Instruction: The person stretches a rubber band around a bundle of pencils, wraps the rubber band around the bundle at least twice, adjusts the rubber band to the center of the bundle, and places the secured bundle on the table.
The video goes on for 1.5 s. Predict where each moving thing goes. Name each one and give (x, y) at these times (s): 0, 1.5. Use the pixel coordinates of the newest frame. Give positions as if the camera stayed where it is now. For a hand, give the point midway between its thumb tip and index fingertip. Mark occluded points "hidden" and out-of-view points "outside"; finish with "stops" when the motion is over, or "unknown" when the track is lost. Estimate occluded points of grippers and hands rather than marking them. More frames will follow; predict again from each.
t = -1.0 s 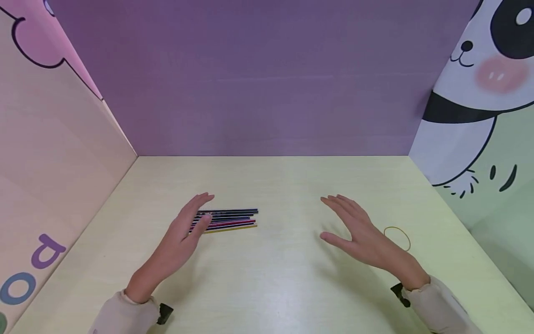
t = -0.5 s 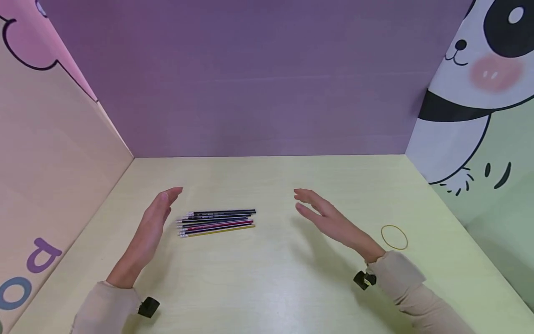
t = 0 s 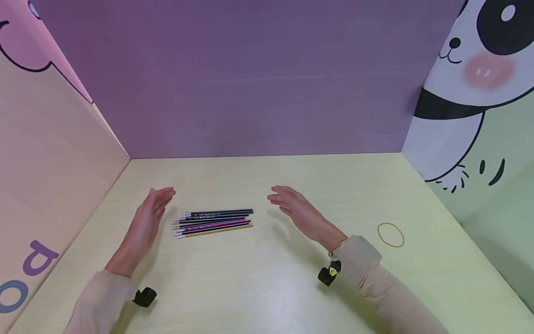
left hand: (161, 188) (169, 196)
right hand: (267, 190) (248, 190)

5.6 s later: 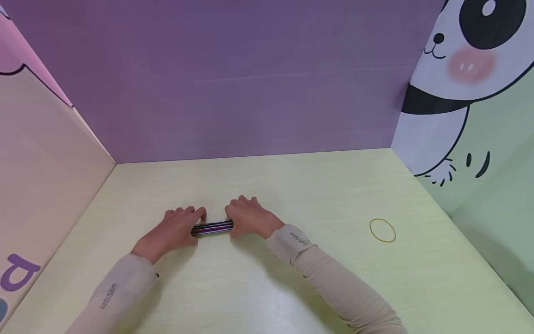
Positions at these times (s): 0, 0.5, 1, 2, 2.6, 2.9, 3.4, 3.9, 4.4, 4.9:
bundle of pencils: (211, 227) (213, 223) (218, 220) (248, 235) (266, 234) (267, 233) (267, 232) (262, 232) (266, 237) (271, 243)
left hand: (193, 229) (197, 226) (205, 223) (261, 238) (280, 238) (282, 237) (279, 227) (264, 230) (264, 232) (275, 240)
right hand: (229, 227) (228, 223) (232, 220) (255, 203) (264, 194) (271, 207) (260, 202) (253, 207) (267, 229) (266, 211)

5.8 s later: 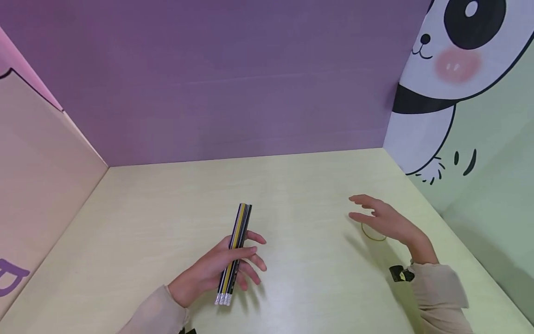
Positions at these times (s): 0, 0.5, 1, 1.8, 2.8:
yellow rubber band: (374, 230) (374, 230) (373, 232) (357, 216) (352, 216)
right hand: (342, 206) (357, 218) (364, 226) (353, 202) (330, 215)

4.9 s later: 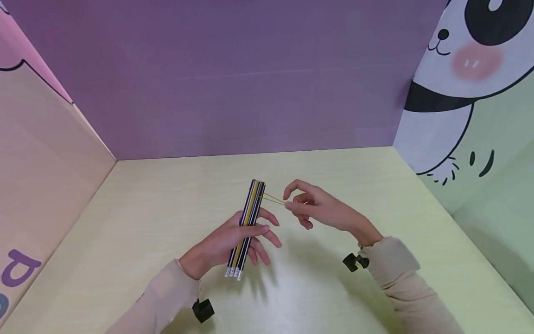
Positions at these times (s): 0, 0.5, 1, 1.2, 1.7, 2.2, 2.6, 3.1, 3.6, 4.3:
bundle of pencils: (246, 229) (244, 224) (251, 229) (255, 237) (255, 239) (252, 234) (240, 224) (239, 218) (242, 219) (259, 236)
yellow rubber band: (270, 198) (273, 205) (278, 215) (283, 224) (278, 224) (271, 231) (263, 212) (262, 200) (270, 197) (284, 226)
left hand: (266, 225) (262, 220) (266, 229) (260, 237) (253, 240) (241, 236) (238, 228) (251, 221) (256, 218) (254, 233)
right hand: (280, 201) (279, 207) (273, 221) (273, 228) (271, 228) (267, 231) (249, 234) (258, 228) (272, 205) (276, 232)

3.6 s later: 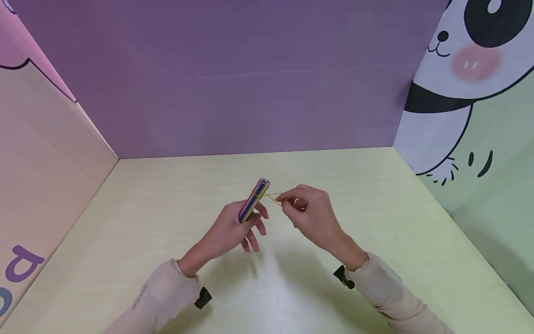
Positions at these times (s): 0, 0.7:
bundle of pencils: (243, 217) (260, 235)
yellow rubber band: (271, 196) (285, 224)
left hand: (257, 216) (255, 232)
right hand: (273, 204) (277, 230)

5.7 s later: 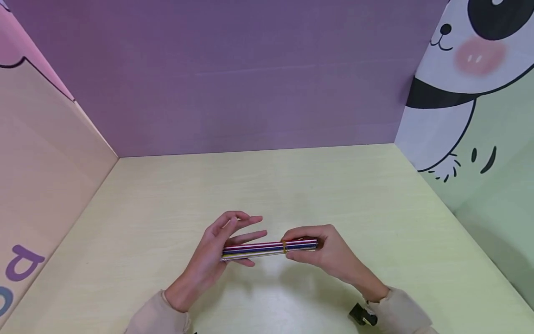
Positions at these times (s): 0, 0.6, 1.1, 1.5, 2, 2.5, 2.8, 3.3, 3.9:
bundle of pencils: (270, 250) (270, 249) (273, 253) (274, 252) (274, 255) (275, 255) (274, 262) (282, 242) (281, 224)
yellow rubber band: (285, 247) (285, 247) (286, 251) (285, 250) (285, 253) (283, 253) (285, 261) (291, 240) (289, 223)
left hand: (237, 218) (236, 219) (246, 229) (242, 226) (245, 231) (247, 230) (255, 236) (257, 242) (255, 228)
right hand: (277, 247) (281, 245) (272, 251) (279, 251) (274, 256) (273, 256) (270, 264) (288, 243) (292, 225)

